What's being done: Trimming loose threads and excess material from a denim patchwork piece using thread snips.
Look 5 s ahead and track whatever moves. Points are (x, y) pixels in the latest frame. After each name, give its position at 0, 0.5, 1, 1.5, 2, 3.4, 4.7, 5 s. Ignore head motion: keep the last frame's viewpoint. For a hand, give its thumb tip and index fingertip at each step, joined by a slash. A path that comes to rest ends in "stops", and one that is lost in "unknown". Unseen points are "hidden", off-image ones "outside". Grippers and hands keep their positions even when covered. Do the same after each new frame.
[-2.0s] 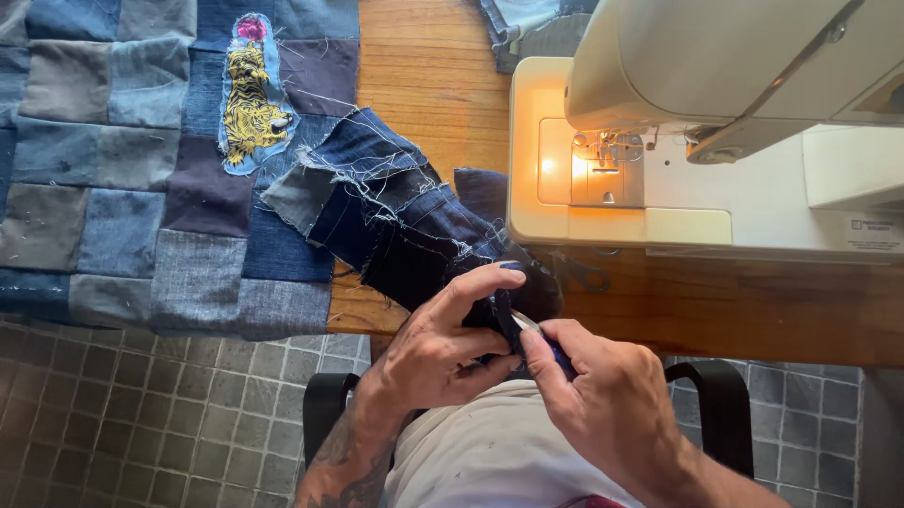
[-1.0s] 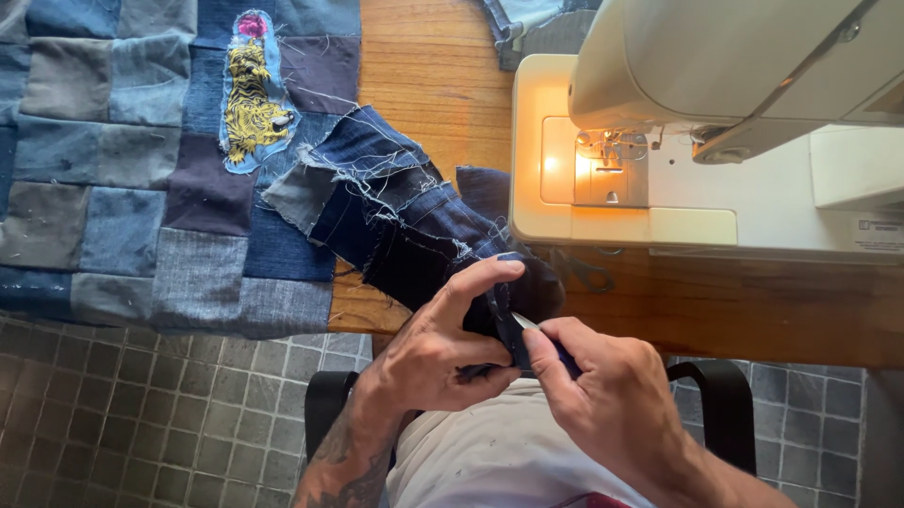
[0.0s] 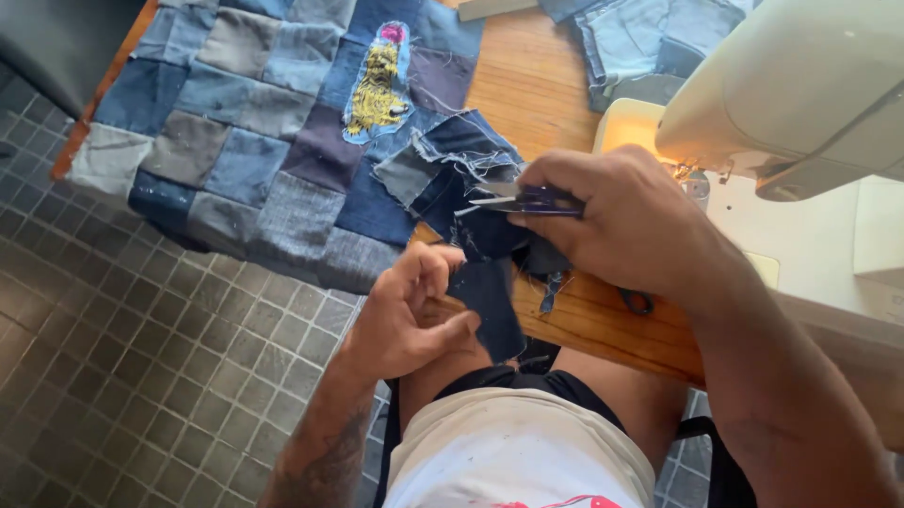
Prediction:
small denim patchwork piece: (463, 205) (478, 218) (500, 220) (513, 215) stops
blue-handled thread snips: (530, 203) (554, 224) (596, 346) (576, 345) stops
left hand: (473, 316)/(433, 297) (496, 310)/(519, 319) (555, 331)/(555, 280) (558, 335)/(552, 286) (557, 338)/(554, 286) (543, 341)/(542, 276) stops
right hand: (516, 219)/(525, 197) (538, 235)/(542, 225) (577, 355)/(587, 340) (559, 346)/(572, 352) (559, 344)/(580, 363) (565, 340)/(578, 352) (563, 340)/(585, 369) (562, 339)/(585, 366)

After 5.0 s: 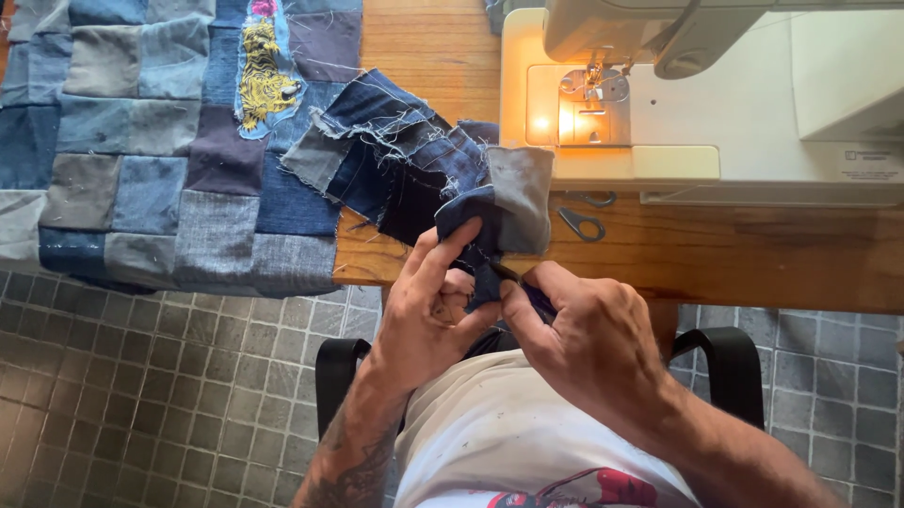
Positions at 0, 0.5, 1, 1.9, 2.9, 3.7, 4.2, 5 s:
blue-handled thread snips: (528, 291) (529, 291) (533, 291) (527, 315) (503, 274) stops
left hand: (495, 299)/(472, 227) (495, 300)/(467, 224) (501, 304)/(461, 222) (464, 259)/(419, 180) (475, 268)/(438, 208) (484, 275)/(445, 207) (487, 279)/(446, 206) (485, 283)/(441, 207)
right hand: (510, 291)/(542, 312) (510, 294)/(546, 312) (517, 291)/(558, 323) (536, 321)/(520, 302) (494, 282)/(520, 308) (493, 282)/(525, 314) (492, 278)/(523, 314) (490, 283)/(532, 311)

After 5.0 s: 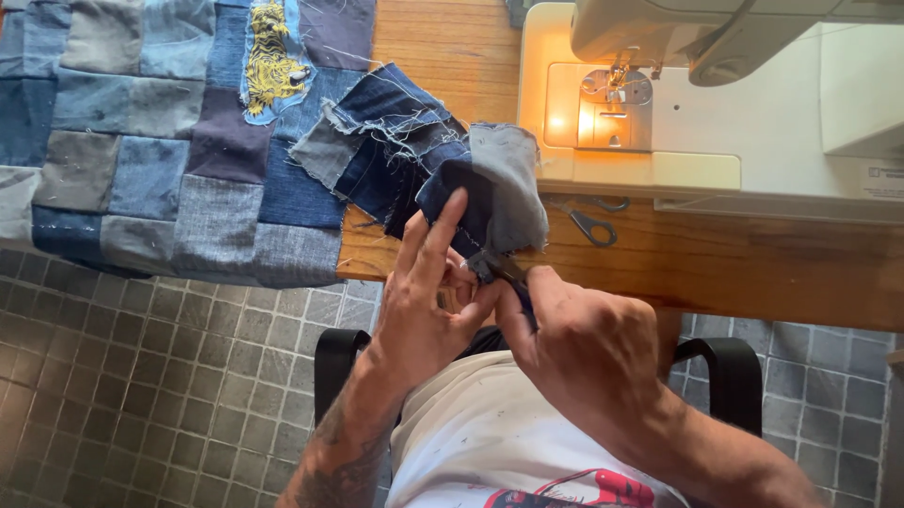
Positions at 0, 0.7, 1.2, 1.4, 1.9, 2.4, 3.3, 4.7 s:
small denim patchwork piece: (429, 164) (424, 162) (412, 162) (417, 164) (420, 168) (421, 170) (422, 171) (397, 208)
blue-handled thread snips: (516, 282) (531, 280) (534, 296) (517, 284) (511, 282) (513, 283) (512, 284) (479, 287)
left hand: (494, 284)/(454, 205) (486, 283)/(429, 183) (479, 260)/(405, 162) (480, 265)/(420, 181) (480, 269)/(428, 184) (486, 279)/(426, 184) (490, 280)/(429, 183) (398, 187)/(325, 89)
right hand: (501, 285)/(542, 315) (505, 288)/(504, 292) (511, 311)/(525, 281) (507, 297)/(519, 286) (496, 283)/(525, 305) (491, 285)/(528, 300) (490, 279)/(528, 307) (493, 284)/(498, 290)

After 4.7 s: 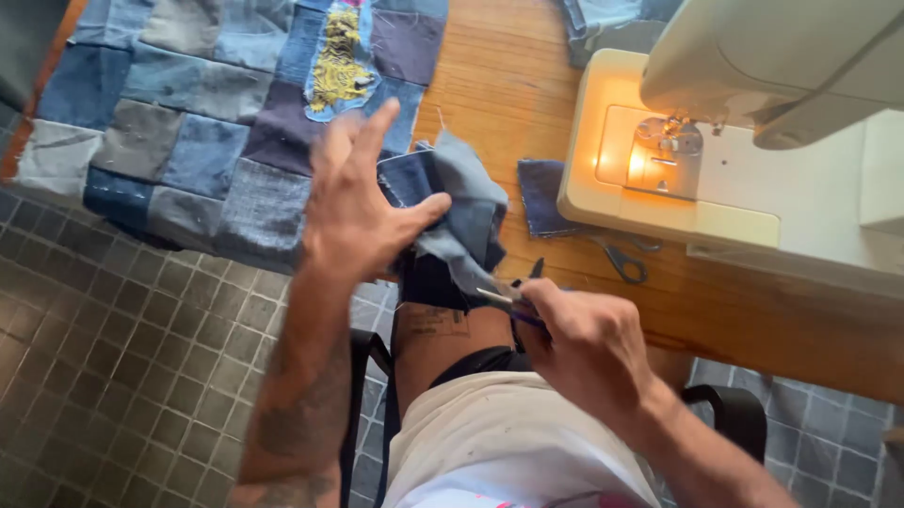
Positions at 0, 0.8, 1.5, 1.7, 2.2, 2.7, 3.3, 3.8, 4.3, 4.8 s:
small denim patchwork piece: (441, 219) (447, 211) (443, 133) (442, 182) (466, 189) (469, 198) stops
blue-handled thread snips: (511, 305) (525, 295) (541, 263) (523, 286) (562, 292) (558, 242) (556, 293) (550, 292) (553, 293) (569, 257)
left hand: (444, 199)/(393, 99) (379, 166)/(375, 154) (358, 39)/(313, 108) (358, 115)/(332, 122) (482, 275)/(467, 251) (522, 299)/(535, 285) (514, 277)/(528, 235) (515, 274)/(530, 232) (516, 276)/(530, 232) (498, 299)/(505, 215)
right hand: (525, 304)/(530, 310) (536, 303)/(545, 301) (546, 273)/(555, 262) (512, 299)/(524, 304) (577, 302)/(571, 281) (538, 253)/(563, 226) (540, 296)/(554, 285) (530, 288)/(536, 280) (529, 284)/(534, 282) (553, 267)/(561, 229)

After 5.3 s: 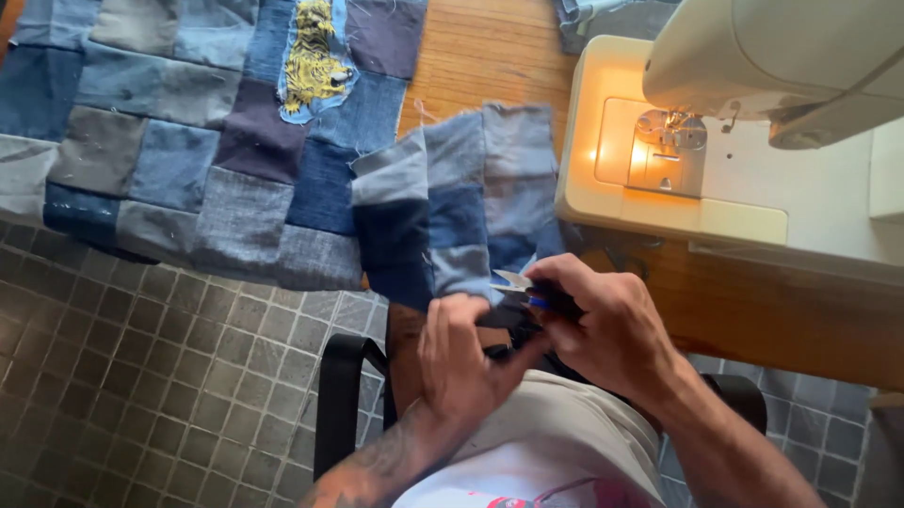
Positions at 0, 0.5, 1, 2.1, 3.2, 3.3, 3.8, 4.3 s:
small denim patchwork piece: (459, 219) (462, 208) stops
blue-handled thread snips: (534, 294) (575, 274) (563, 257) (536, 317) (547, 319) stops
left hand: (549, 338)/(482, 302) (479, 309)/(505, 301) (537, 306)/(530, 278) (506, 295)/(530, 258) (510, 293)/(528, 252) stops
right hand: (548, 314)/(534, 277) (563, 283)/(569, 268) (549, 255)/(559, 248) (525, 321)/(530, 322) (529, 312)/(550, 339) (532, 313)/(559, 343) (528, 308)/(549, 334) (531, 308)/(560, 343)

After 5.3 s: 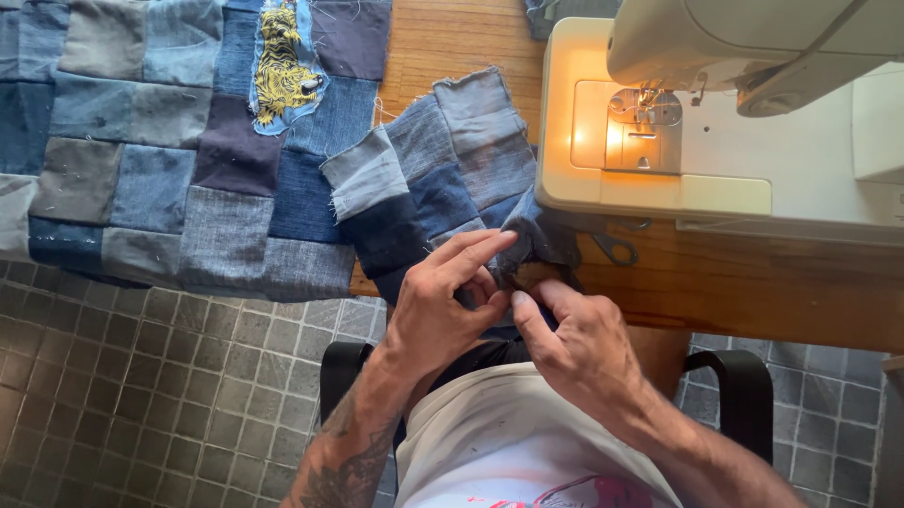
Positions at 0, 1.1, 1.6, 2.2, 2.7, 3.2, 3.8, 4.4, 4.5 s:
right hand: (520, 300)/(543, 327) (527, 302)/(562, 337) (522, 300)/(548, 332) (518, 299)/(546, 331) (525, 289)/(526, 322) (530, 291)/(530, 326) (526, 295)/(533, 327) (521, 296)/(549, 330) (520, 295)/(548, 329)

